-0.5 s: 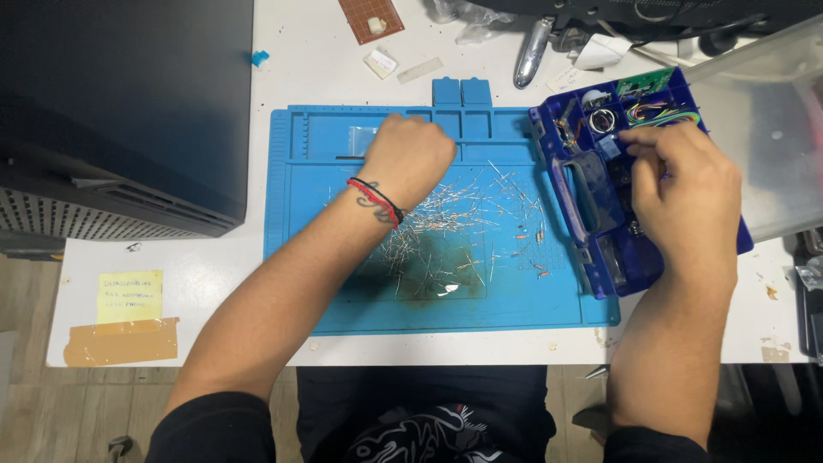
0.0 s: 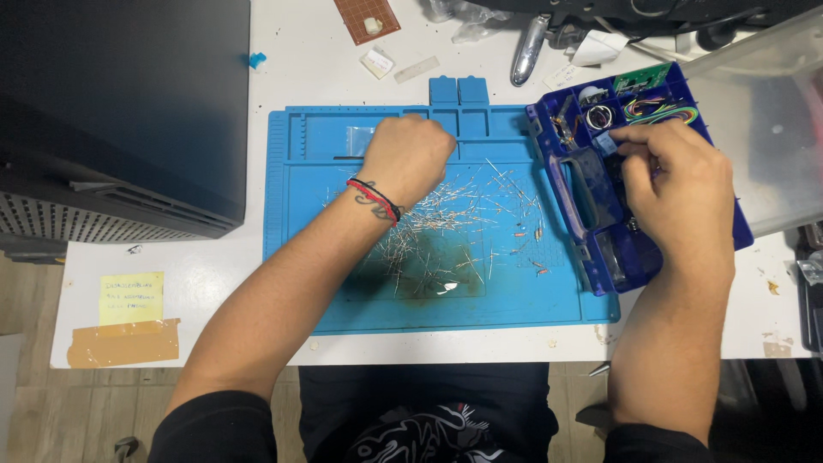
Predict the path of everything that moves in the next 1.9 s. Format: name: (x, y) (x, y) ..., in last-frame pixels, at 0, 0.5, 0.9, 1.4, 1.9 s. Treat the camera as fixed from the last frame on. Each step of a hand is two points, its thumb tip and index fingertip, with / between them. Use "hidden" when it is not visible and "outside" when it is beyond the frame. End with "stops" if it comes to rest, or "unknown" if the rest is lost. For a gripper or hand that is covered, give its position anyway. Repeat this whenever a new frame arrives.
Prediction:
left hand: (424, 157)/(430, 161) (400, 157)/(418, 162) (421, 156)/(416, 155) (474, 193)/(476, 193) (471, 217)/(480, 184)
right hand: (642, 155)/(614, 136) (637, 155)/(611, 141) (637, 152)/(611, 141) (501, 205)/(501, 181) (518, 187)/(517, 192)

